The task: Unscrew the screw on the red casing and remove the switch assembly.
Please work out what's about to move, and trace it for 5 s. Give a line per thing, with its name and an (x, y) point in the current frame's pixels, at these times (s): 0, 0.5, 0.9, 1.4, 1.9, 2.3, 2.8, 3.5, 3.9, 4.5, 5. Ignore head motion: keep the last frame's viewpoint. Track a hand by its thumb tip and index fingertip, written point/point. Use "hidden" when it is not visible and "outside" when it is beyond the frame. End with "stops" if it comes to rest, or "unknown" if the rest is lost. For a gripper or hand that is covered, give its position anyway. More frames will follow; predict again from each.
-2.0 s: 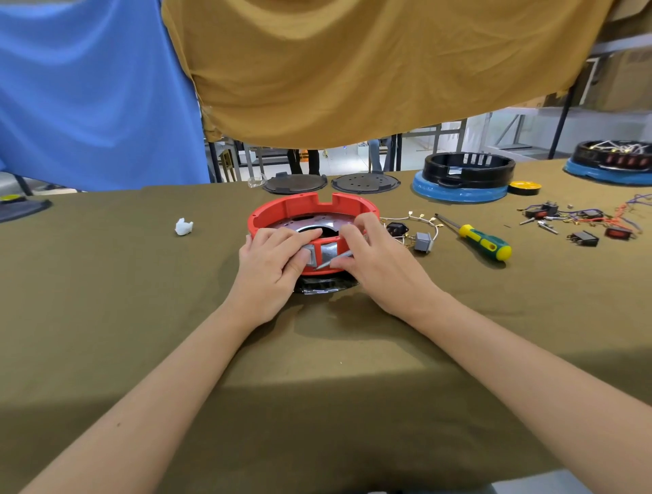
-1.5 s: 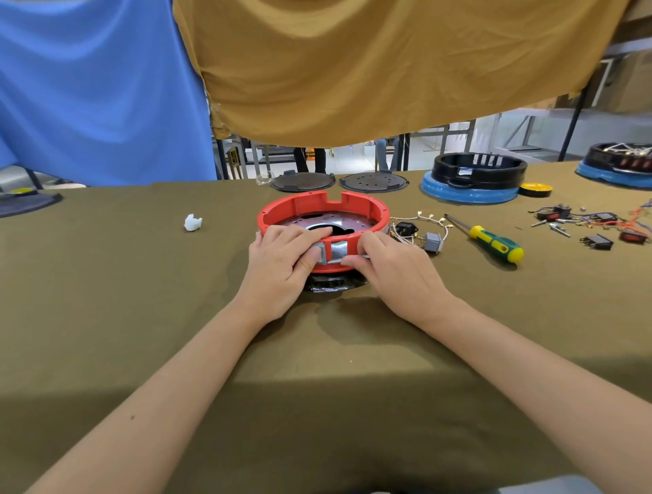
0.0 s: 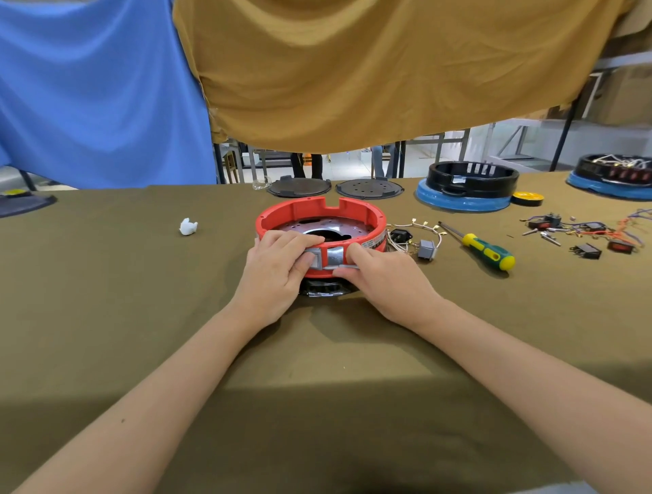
right hand: (337, 267)/(359, 264) (334, 264)/(343, 240) (341, 264)/(359, 257) (336, 265)/(350, 240) (331, 263)/(342, 244) (332, 264)/(345, 238) (329, 269)/(354, 262) (337, 278)/(342, 276) (330, 266)/(348, 267) (330, 268)/(348, 266) (342, 270)/(339, 281)

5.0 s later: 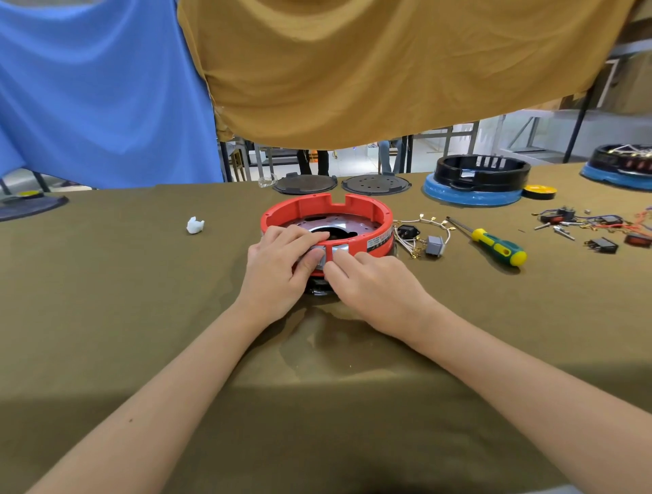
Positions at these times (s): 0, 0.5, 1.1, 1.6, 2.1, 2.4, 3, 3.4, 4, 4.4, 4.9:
red round casing: (327, 236) (326, 237) (325, 238) (325, 238) (323, 241) (323, 241) (325, 242) (325, 241) (319, 236) (313, 236) (313, 240)
thin gray metal pry tool: hidden hidden (349, 263) (357, 264) (379, 235) (335, 214) (316, 232) (319, 231) (366, 224) (394, 221) (426, 217)
gray rocker switch: (320, 257) (320, 257) (320, 257) (320, 257) (320, 257) (320, 257) (320, 257) (320, 257) (332, 256) (356, 242) (396, 243)
left hand: (318, 247)/(327, 234) (317, 246)/(327, 232) (308, 244)/(324, 230) (309, 247)/(321, 235) (329, 269)/(318, 237) (331, 268)/(317, 240) (331, 269)/(315, 239) (332, 268)/(317, 238) (329, 267)/(316, 244) (316, 265)/(319, 233) (328, 261)/(328, 238)
right hand: (347, 267)/(344, 278) (333, 268)/(351, 267) (331, 264)/(342, 260) (342, 261)/(347, 264) (358, 240)/(358, 235) (329, 215)/(326, 207) (308, 208)/(299, 206) (308, 216)/(304, 210) (314, 255)/(333, 238) (338, 242)/(339, 238) (419, 217)/(416, 223)

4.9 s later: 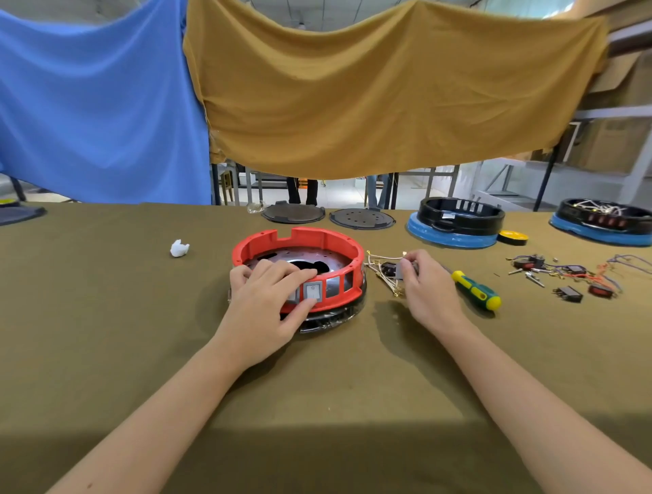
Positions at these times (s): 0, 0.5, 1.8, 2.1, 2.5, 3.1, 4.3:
red round casing: (300, 275) (299, 276) (316, 281) stops
thin gray metal pry tool: (410, 258) hidden (340, 302) (397, 264) (342, 264) (338, 259) (314, 262)
gray rocker switch: (377, 284) (404, 286) stops
left hand: (313, 298)/(314, 274) (306, 295)/(304, 274) (316, 307)/(309, 288) stops
right hand: (403, 258)/(399, 262) (429, 247)/(424, 250) (335, 296)/(336, 277) (380, 251)/(371, 257) (332, 248)/(328, 268) (327, 245)/(326, 264) (299, 252)/(302, 273)

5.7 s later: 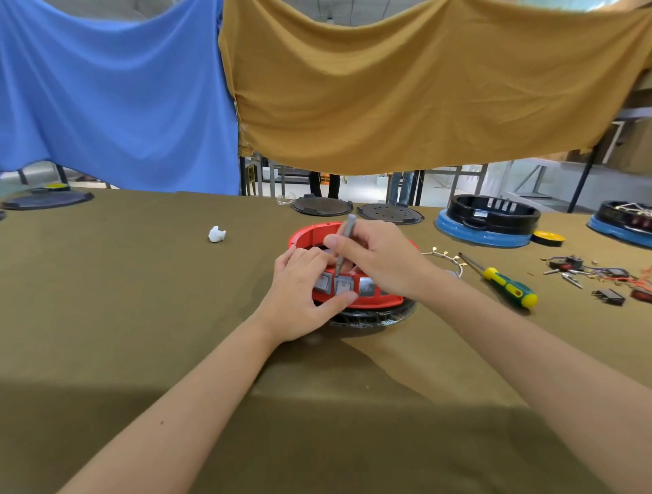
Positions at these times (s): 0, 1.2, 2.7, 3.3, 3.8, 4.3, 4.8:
thin gray metal pry tool: (344, 245) (336, 246) (363, 254) (370, 255) (368, 239) (338, 249) (335, 252)
left hand: (355, 288)/(342, 270) (359, 291)/(342, 269) (359, 297)/(338, 285) (360, 299)/(338, 285) (353, 295)/(333, 266) (360, 295)/(343, 264) (362, 296)/(346, 254)
right hand: (327, 233)/(334, 254) (315, 235)/(339, 257) (344, 237)/(356, 260) (356, 242)/(360, 264) (356, 222)/(356, 246) (319, 237)/(337, 257) (320, 244)/(339, 265)

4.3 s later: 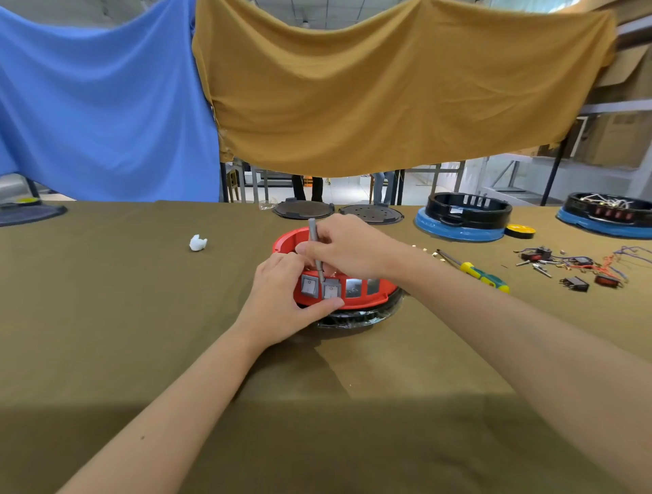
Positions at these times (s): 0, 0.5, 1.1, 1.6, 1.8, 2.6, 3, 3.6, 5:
red round casing: (337, 275) (338, 275) (337, 275) (338, 275) (336, 274) (337, 274) (336, 273) (339, 266) (307, 263)
thin gray metal pry tool: (317, 253) (315, 256) (313, 263) (326, 241) (362, 243) (352, 255) (357, 254) (323, 276) (419, 262)
gray rocker switch: (332, 290) (332, 290) (332, 290) (332, 290) (332, 290) (332, 290) (330, 287) hidden (412, 282)
left hand: (340, 296)/(323, 267) (342, 297)/(325, 257) (341, 298)/(320, 265) (339, 297)/(319, 273) (336, 294)/(318, 268) (343, 301)/(319, 291) (339, 294)/(315, 290) (319, 270)/(303, 289) (311, 276)/(313, 266)
right hand: (298, 241)/(317, 260) (300, 248)/(319, 268) (296, 254)/(321, 270) (308, 229)/(324, 254) (345, 230)/(351, 247) (335, 247)/(343, 262) (343, 233)/(347, 262) (308, 300)/(305, 266) (421, 265)/(415, 245)

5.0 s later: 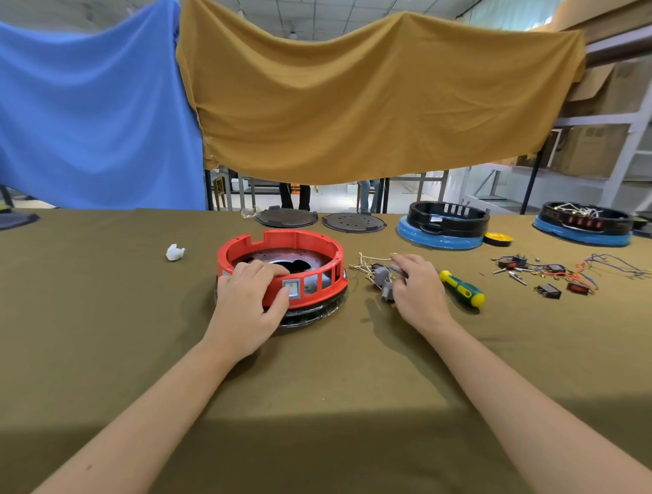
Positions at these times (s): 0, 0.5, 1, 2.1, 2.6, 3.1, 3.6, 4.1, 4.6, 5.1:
red round casing: (282, 274) (294, 276) (299, 278) (303, 281) stops
thin gray metal pry tool: (397, 271) (390, 264) (340, 268) (310, 252) (317, 259) (309, 256) (313, 260) (314, 250) (295, 253) (288, 260)
left hand: (286, 287)/(289, 276) (301, 299)/(294, 276) (304, 301)/(294, 282) (307, 306)/(295, 284) stops
right hand: (399, 274)/(393, 254) (382, 250)/(368, 269) (333, 255)/(329, 264) (295, 240)/(307, 253) (302, 241)/(309, 259) (293, 240)/(305, 258) (299, 244)/(306, 261) (305, 231)/(305, 252) (279, 241)/(290, 258) (270, 247)/(286, 264)

